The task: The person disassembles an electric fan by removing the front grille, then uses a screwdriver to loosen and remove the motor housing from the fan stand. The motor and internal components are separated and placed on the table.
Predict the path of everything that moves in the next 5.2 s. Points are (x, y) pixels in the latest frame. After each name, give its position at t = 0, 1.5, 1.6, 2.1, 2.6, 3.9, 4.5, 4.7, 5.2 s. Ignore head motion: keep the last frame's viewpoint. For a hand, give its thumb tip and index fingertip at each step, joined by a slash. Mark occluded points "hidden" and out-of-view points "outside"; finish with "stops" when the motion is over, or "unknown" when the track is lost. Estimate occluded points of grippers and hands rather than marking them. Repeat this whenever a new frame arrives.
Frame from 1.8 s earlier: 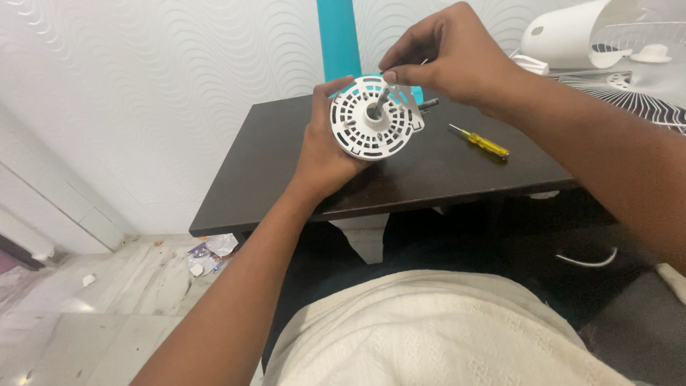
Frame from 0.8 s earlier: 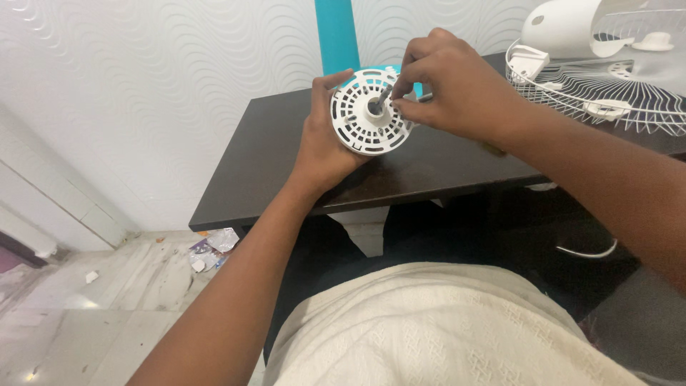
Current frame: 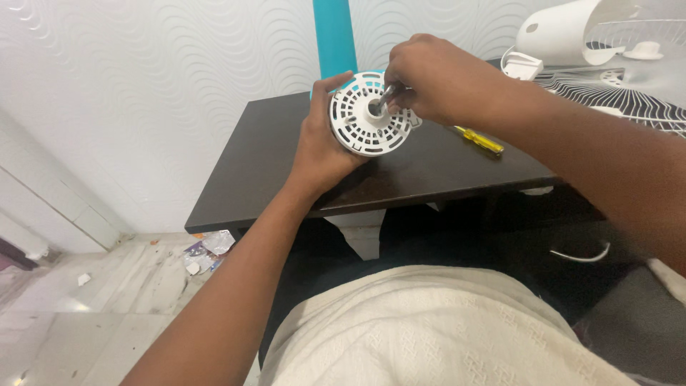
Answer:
fan motor with round white slotted cover: (371, 115) (364, 110) (364, 110) (355, 101) stops
yellow screwdriver: (478, 139) (478, 139) (478, 139) (469, 133) (428, 33) (393, 36) (381, 58) (387, 40) (386, 34)
left hand: (386, 144)/(348, 75) (382, 141)/(340, 72) (380, 140)/(338, 72) (378, 135)/(329, 69) (376, 136)/(325, 69) stops
right hand: (397, 109)/(394, 93) (387, 108)/(390, 95) (387, 110)/(389, 89) (467, 147)/(488, 135) (429, 36)/(430, 27) (406, 52)/(407, 30) (391, 54)/(403, 34) (396, 63)/(384, 30) (388, 58)/(399, 36)

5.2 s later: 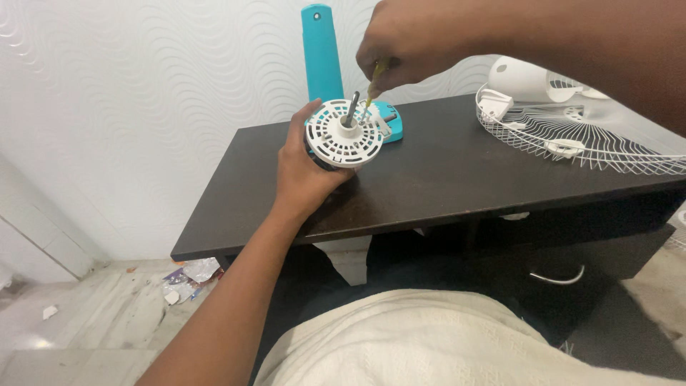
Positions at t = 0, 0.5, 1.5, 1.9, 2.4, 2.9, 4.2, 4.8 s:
yellow screwdriver: (375, 81) (369, 97) (365, 102) (367, 99) (366, 98) (361, 82) (383, 81) (465, 160)
right hand: (375, 95)/(385, 76) (376, 94)/(387, 78) (375, 97)/(389, 79) (371, 93)/(395, 74) (374, 94)/(382, 74) (370, 96)/(372, 82) (372, 102)/(383, 91) (471, 163)/(479, 155)

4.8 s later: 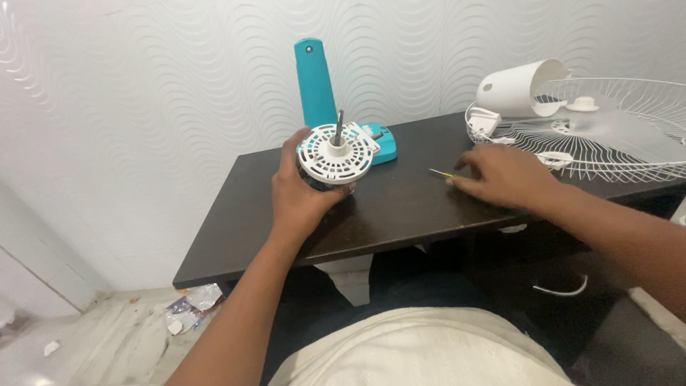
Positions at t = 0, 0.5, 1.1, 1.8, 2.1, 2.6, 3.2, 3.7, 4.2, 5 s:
fan motor with round white slotted cover: (336, 155) (336, 158) (337, 159) (342, 167) stops
yellow screwdriver: (452, 177) (463, 183) (463, 183) (463, 183) (463, 183) (463, 183) (463, 183) (463, 183) (443, 178) (364, 122)
small metal screw: hidden hidden hidden (369, 115) (343, 135) (337, 150) (334, 151) (332, 150) hidden hidden
right hand: (460, 178)/(468, 170) (496, 141)/(488, 136) (496, 143)/(493, 139) (376, 120)/(376, 114) (352, 141)/(345, 128) (348, 151)/(343, 145) (344, 150)/(340, 144) (341, 150)/(337, 141) (450, 192)/(465, 179) (377, 126)/(364, 116)

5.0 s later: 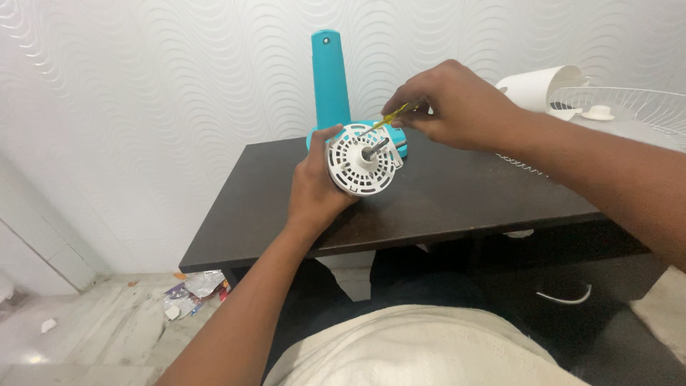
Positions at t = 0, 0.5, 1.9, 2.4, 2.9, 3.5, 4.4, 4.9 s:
yellow screwdriver: (392, 116) (390, 117) (373, 130) (371, 128) (370, 133) (370, 132) (474, 171) (466, 186)
right hand: (400, 122)/(387, 110) (396, 127)/(384, 118) (383, 126)/(402, 116) (380, 126)/(402, 113) (388, 133)/(420, 115) (379, 131)/(410, 115) (463, 171)/(476, 169) (524, 122)/(524, 114)

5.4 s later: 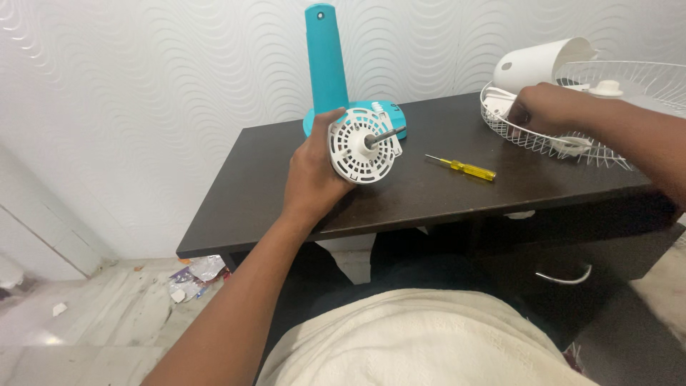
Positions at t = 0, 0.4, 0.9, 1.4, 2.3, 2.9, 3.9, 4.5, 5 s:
fan motor with round white slotted cover: (362, 146) (361, 148) (349, 137) (351, 138) (351, 139) (352, 139) (349, 138) (350, 134) (356, 139)
small metal screw: hidden hidden hidden hidden hidden hidden (465, 114) (385, 59) (344, 117)
left hand: (368, 171)/(339, 112) (367, 174)/(340, 113) (365, 167)/(323, 108) (365, 165)/(324, 107) (366, 166)/(325, 108) (369, 168)/(326, 108) (367, 170)/(325, 108) (369, 165)/(320, 104) (364, 173)/(324, 101)
right hand: (521, 133)/(511, 125) (519, 134)/(506, 133) (516, 138)/(510, 132) (510, 135)/(507, 134) (514, 150)/(507, 115) (521, 156)/(510, 137) (471, 116)/(480, 113) (396, 63)/(389, 56) (354, 124)/(347, 115)

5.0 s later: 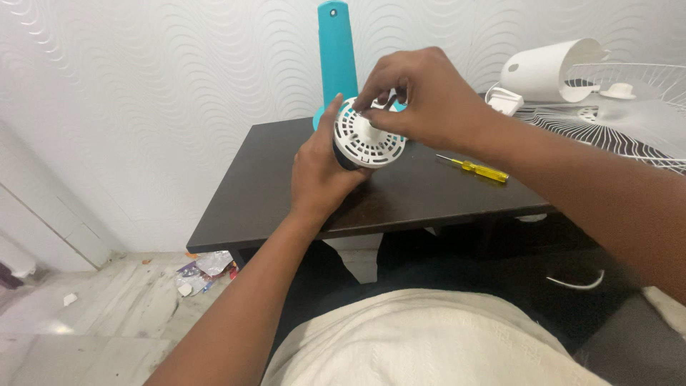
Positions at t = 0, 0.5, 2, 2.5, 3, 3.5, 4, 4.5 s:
yellow screwdriver: (478, 169) hidden hidden (468, 169) (424, 86) (386, 106) (385, 106) (376, 120)
small metal screw: (357, 112) (362, 142) (357, 141) (349, 138) stops
right hand: (367, 119)/(360, 109) (372, 149)/(373, 140) (364, 148)/(370, 138) (470, 168)/(481, 160) (442, 92)/(425, 79) (399, 110)/(393, 96) (393, 109)/(393, 97) (380, 113)/(397, 102)

